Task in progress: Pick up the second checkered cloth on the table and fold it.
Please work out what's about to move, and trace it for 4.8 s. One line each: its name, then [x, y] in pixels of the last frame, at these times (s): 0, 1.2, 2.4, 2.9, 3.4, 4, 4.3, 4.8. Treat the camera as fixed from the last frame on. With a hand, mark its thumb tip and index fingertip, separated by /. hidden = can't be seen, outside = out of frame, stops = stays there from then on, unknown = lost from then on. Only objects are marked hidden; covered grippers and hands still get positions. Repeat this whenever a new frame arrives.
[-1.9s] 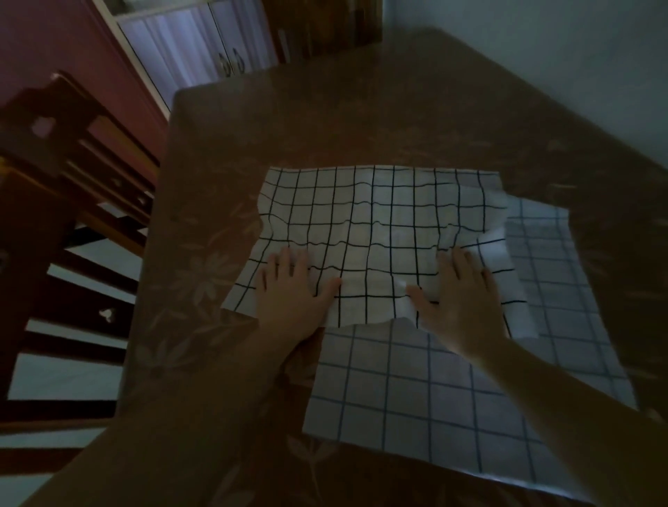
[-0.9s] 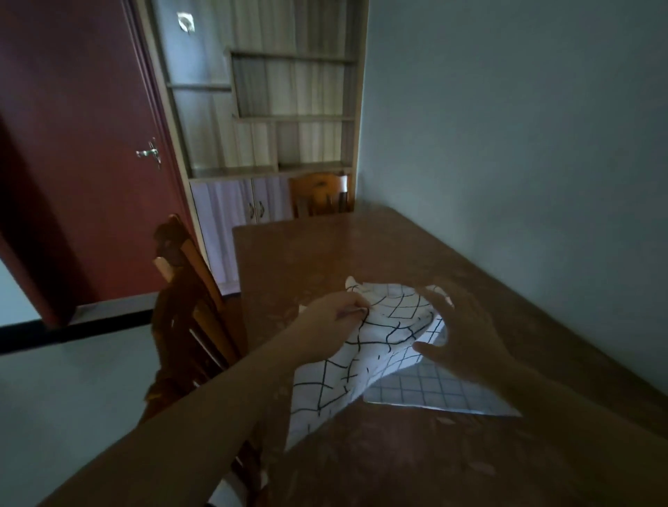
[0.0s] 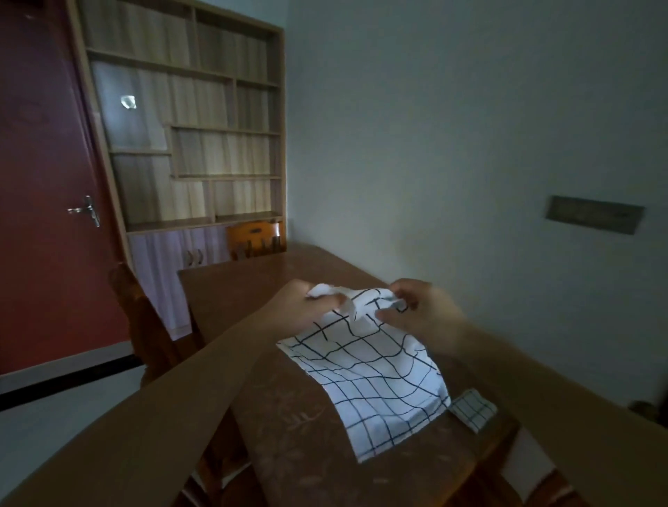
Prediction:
white cloth with bold black checks: [374, 366] [327, 495] [279, 460] [255, 462] [295, 427] [321, 430] [363, 452] [377, 460]
left hand: [343, 300]/[333, 311] [317, 317]/[293, 324] [250, 334]/[201, 341] [249, 239]/[243, 275] [235, 263]/[243, 271] [319, 347]/[314, 334] [304, 363]/[290, 366] [285, 344]/[300, 345]
right hand: [373, 314]/[383, 310] [351, 366]/[374, 393] [346, 336]/[344, 353] [331, 420]/[351, 423] [412, 379]/[451, 430] [379, 321]/[407, 316] [413, 286]/[443, 310] [462, 277]/[463, 295]

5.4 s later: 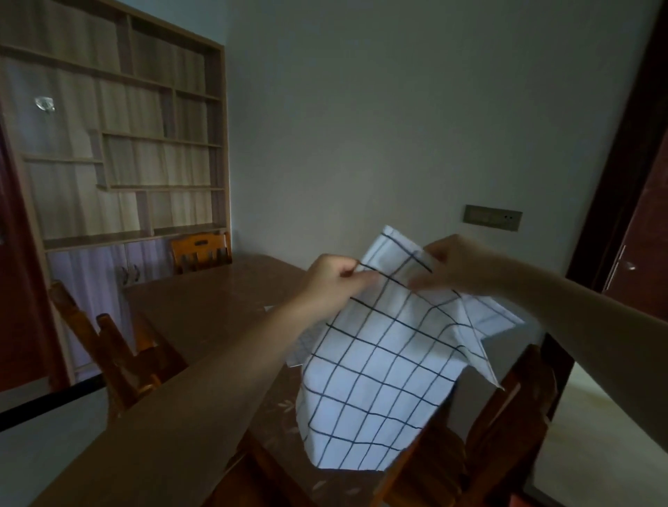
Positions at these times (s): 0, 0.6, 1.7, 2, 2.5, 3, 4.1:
white cloth with bold black checks: [386, 350] [367, 343] [359, 349] [362, 348] [359, 350] [391, 328] [360, 348]
left hand: [381, 272]/[359, 291] [311, 253]/[299, 263] [290, 243]/[295, 252] [298, 240]/[302, 238] [316, 310]/[309, 322] [288, 345]/[288, 350] [331, 280]/[321, 299]
right hand: [406, 281]/[424, 283] [416, 265]/[411, 271] [413, 239]/[419, 247] [403, 232]/[410, 231] [360, 203]/[372, 226] [411, 185]/[418, 207] [417, 277]/[410, 286]

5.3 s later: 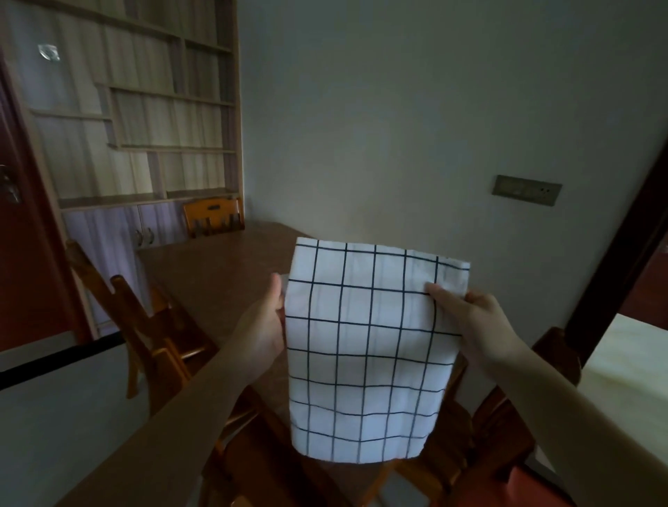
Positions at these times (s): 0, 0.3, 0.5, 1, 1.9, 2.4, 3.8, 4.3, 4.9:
white cloth with bold black checks: [371, 350] [366, 346] [381, 369] [364, 392] [315, 409] [298, 402] [369, 501] [395, 493] [356, 391]
left hand: [281, 277]/[308, 295] [313, 309]/[308, 327] [308, 339]/[312, 330] [304, 349]/[300, 314] [280, 325]/[273, 265] [273, 349]/[277, 344] [327, 428]/[348, 421] [345, 394]/[377, 414] [323, 354]/[359, 369]
right hand: [425, 284]/[416, 299] [420, 336]/[413, 342] [422, 319]/[411, 319] [415, 346]/[433, 310] [283, 327]/[296, 347] [322, 348]/[330, 296] [364, 427]/[372, 427] [380, 394]/[392, 403] [414, 373]/[409, 368]

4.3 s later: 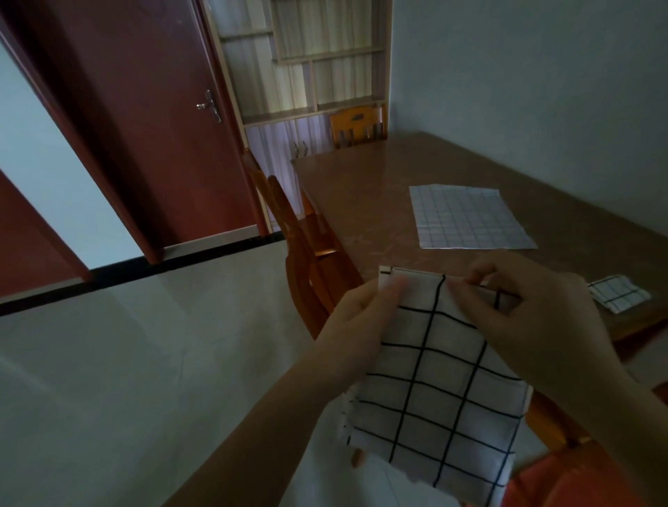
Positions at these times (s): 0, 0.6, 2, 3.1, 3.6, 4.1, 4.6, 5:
white cloth with bold black checks: [438, 376] [426, 276] [448, 281] [445, 232] [443, 267] [455, 272] [465, 244] [469, 240]
left hand: [404, 268]/[438, 297] [396, 231]/[431, 249] [427, 169]/[423, 158] [349, 74]/[369, 97] [397, 223]/[404, 215] [382, 221]/[401, 216] [407, 232]/[421, 240] [408, 233]/[418, 229]
right hand: [448, 278]/[464, 293] [512, 270]/[512, 269] [473, 170]/[489, 216] [476, 189]/[475, 210] [494, 222]/[485, 235] [526, 228]/[521, 243] [557, 209]/[529, 227] [523, 231]/[509, 212]

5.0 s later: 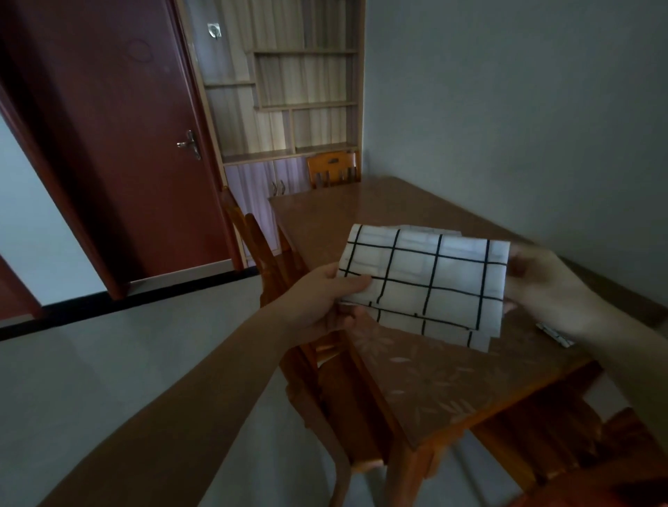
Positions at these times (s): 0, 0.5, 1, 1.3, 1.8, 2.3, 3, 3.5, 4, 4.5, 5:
white cloth with bold black checks: [425, 284] [423, 283] [422, 258] [394, 267] [397, 292] [421, 282] [416, 259] [408, 291] [418, 294] [415, 292] [437, 325]
left hand: [373, 277]/[382, 274] [372, 294]/[381, 267] [374, 250]/[386, 253] [369, 248]/[375, 234] [371, 252]/[385, 245] [390, 257]/[404, 256] [383, 268]/[398, 256] [366, 246]/[403, 286] [391, 274]/[398, 286] [386, 266]/[397, 276] [413, 287]/[423, 307]
right hand: [469, 277]/[456, 261] [491, 257]/[461, 245] [481, 252]/[454, 239] [454, 278]/[444, 229] [422, 255]/[413, 267] [477, 217]/[461, 270] [445, 279]/[438, 289] [455, 281]/[444, 288] [461, 272]/[432, 258] [439, 296]/[427, 295] [467, 288]/[459, 307]

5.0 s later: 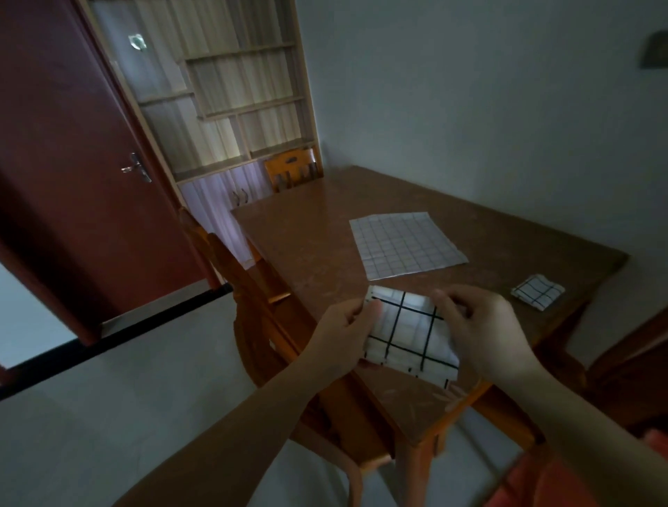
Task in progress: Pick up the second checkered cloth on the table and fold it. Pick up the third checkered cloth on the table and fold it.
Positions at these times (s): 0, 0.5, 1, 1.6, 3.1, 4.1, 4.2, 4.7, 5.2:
white cloth with bold black checks: [410, 335] [311, 316] [331, 295] [364, 333] hidden hidden hidden hidden hidden
white cloth with faint blue-grey checks: [404, 245] [404, 245] [404, 245] [404, 245] [404, 245] [404, 245] [404, 245] [384, 237] [336, 222]
left hand: [379, 299]/[393, 317] [288, 302]/[294, 302] [309, 302]/[310, 300] [350, 331]/[357, 320] [305, 202]/[317, 193] [379, 238]/[383, 227] [378, 238]/[383, 227] [364, 243]/[371, 240] [338, 197]/[341, 200]
right hand: [433, 292]/[429, 312] [327, 299]/[324, 306] [336, 310]/[338, 307] [369, 347]/[372, 344] [318, 216]/[340, 212] [378, 246]/[406, 248] [378, 246]/[405, 248] [372, 247]/[371, 250] [338, 213]/[343, 208]

